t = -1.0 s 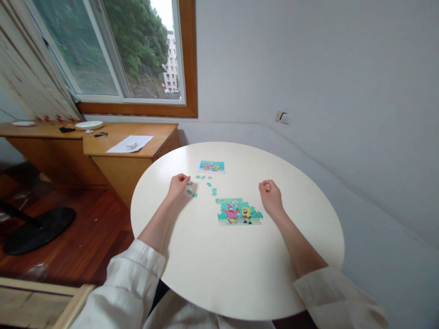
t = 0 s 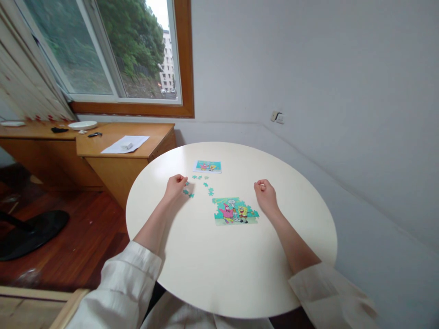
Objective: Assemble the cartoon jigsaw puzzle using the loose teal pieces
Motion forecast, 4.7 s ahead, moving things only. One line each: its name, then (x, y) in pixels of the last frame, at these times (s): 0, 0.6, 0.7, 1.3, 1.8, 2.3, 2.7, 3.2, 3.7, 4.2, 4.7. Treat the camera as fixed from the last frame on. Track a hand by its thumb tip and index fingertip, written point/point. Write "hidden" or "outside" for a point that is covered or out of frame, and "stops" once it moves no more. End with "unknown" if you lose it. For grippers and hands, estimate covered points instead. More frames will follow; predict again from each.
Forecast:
left hand: (188, 178)/(186, 184) (188, 178)/(186, 184) (189, 178)/(186, 184) (190, 180)/(188, 186) (192, 180)/(190, 186) (177, 176)/(180, 177) (184, 182)/(190, 180) (187, 184)/(190, 183) (188, 188)/(192, 187) (210, 199)/(214, 191) (208, 197)/(211, 196)
right hand: (255, 183)/(257, 187) (255, 184)/(257, 187) (255, 184)/(256, 187) (255, 187)/(256, 186) (254, 187)/(255, 186) (254, 188)/(255, 187) (253, 188)/(254, 187) (253, 189)/(253, 188) stops

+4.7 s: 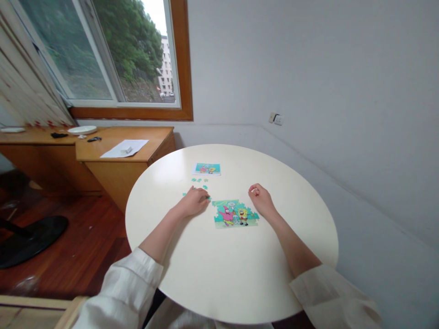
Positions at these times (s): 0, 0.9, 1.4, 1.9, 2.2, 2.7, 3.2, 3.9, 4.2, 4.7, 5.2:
pale green puzzle piece: (206, 181) (206, 181) (205, 181) hidden hidden hidden hidden hidden hidden (223, 193) (240, 199)
left hand: (208, 200)/(211, 199) (201, 194)/(206, 193) (210, 188)/(208, 182) (207, 192)/(208, 190) (201, 193)/(206, 195) (199, 192)/(205, 192) (199, 194)/(205, 191) (199, 195)/(201, 193) (201, 192)/(202, 192) (226, 194)/(221, 195) (233, 200)/(232, 202)
right hand: (250, 193)/(250, 193) (250, 194)/(250, 194) (249, 194)/(249, 194) (250, 195)/(249, 195) (249, 195)/(249, 195) (249, 195)/(248, 195) (249, 195)/(248, 195) (249, 196)/(248, 195) (249, 195)/(248, 195) (237, 194)/(234, 195) (241, 199)/(241, 200)

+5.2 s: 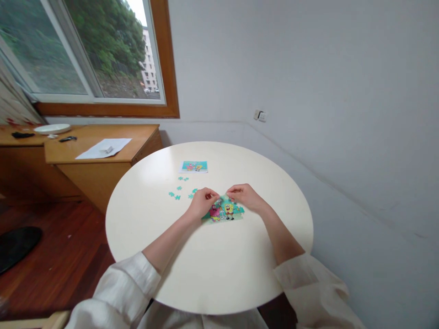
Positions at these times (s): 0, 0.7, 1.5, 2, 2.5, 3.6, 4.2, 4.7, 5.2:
pale green puzzle piece: (226, 195) (243, 213) (243, 215) stops
left hand: (219, 196)/(219, 199) (222, 217)/(224, 201) (223, 217)/(223, 202) (223, 217)/(223, 203) (223, 217)/(223, 203) (199, 187)/(202, 187) (176, 184)/(177, 186) (191, 195)/(193, 192) (190, 198)/(192, 196)
right hand: (227, 196)/(227, 196) (243, 213)/(244, 212) (243, 215)/(246, 211) (240, 207)/(246, 204) (242, 208)/(244, 208) (231, 205)/(236, 205) (232, 193)/(238, 195) stops

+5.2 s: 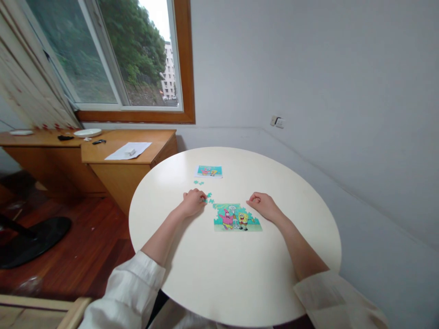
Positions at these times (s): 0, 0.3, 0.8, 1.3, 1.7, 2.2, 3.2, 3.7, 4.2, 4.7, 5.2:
teal puzzle piece: (206, 199) (206, 199) (205, 199) (205, 197) (208, 195) (220, 200) (241, 195) (244, 202) (242, 204) stops
left hand: (204, 203)/(206, 200) (204, 203)/(205, 201) (205, 203)/(202, 202) (204, 201)/(204, 200) (209, 193)/(207, 193) (220, 201)/(216, 202) (215, 197)/(212, 199) (214, 203)/(213, 206) (215, 207)/(213, 207) stops
right hand: (247, 202)/(251, 205) (247, 203)/(251, 205) (247, 203)/(250, 205) (247, 203)/(251, 206) (247, 200)/(251, 203) (232, 199)/(230, 200) (241, 194)/(239, 193) (243, 200)/(242, 200) (242, 203)/(241, 203) stops

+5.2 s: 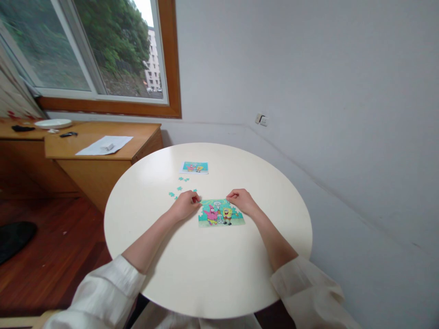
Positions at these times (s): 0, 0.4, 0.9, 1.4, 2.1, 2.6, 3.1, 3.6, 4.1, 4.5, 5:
teal puzzle piece: (171, 194) (171, 194) (171, 194) (171, 194) (171, 194) (171, 194) (171, 194) (173, 195) (173, 194) (175, 190) (178, 187)
left hand: (201, 204)/(199, 204) (201, 204)/(199, 204) (200, 202)/(199, 204) (197, 199)/(197, 203) (195, 197)/(195, 202) (172, 183)/(175, 185) (166, 185)/(170, 185) (172, 196)/(173, 193) (173, 196)/(172, 193) (174, 192)/(174, 192) (181, 187)/(177, 188)

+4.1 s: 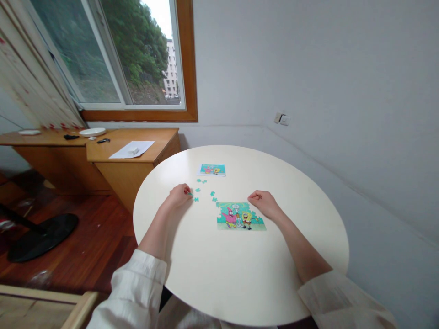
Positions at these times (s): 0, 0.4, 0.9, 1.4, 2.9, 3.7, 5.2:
teal puzzle piece: (191, 195) (193, 191) (197, 188) (198, 186) (217, 210) stops
left hand: (190, 197)/(190, 194) (192, 193)/(192, 193) (199, 188)/(195, 189) (199, 187)/(200, 185) (219, 212)/(212, 210) (217, 213)/(216, 212) (219, 217)/(216, 212)

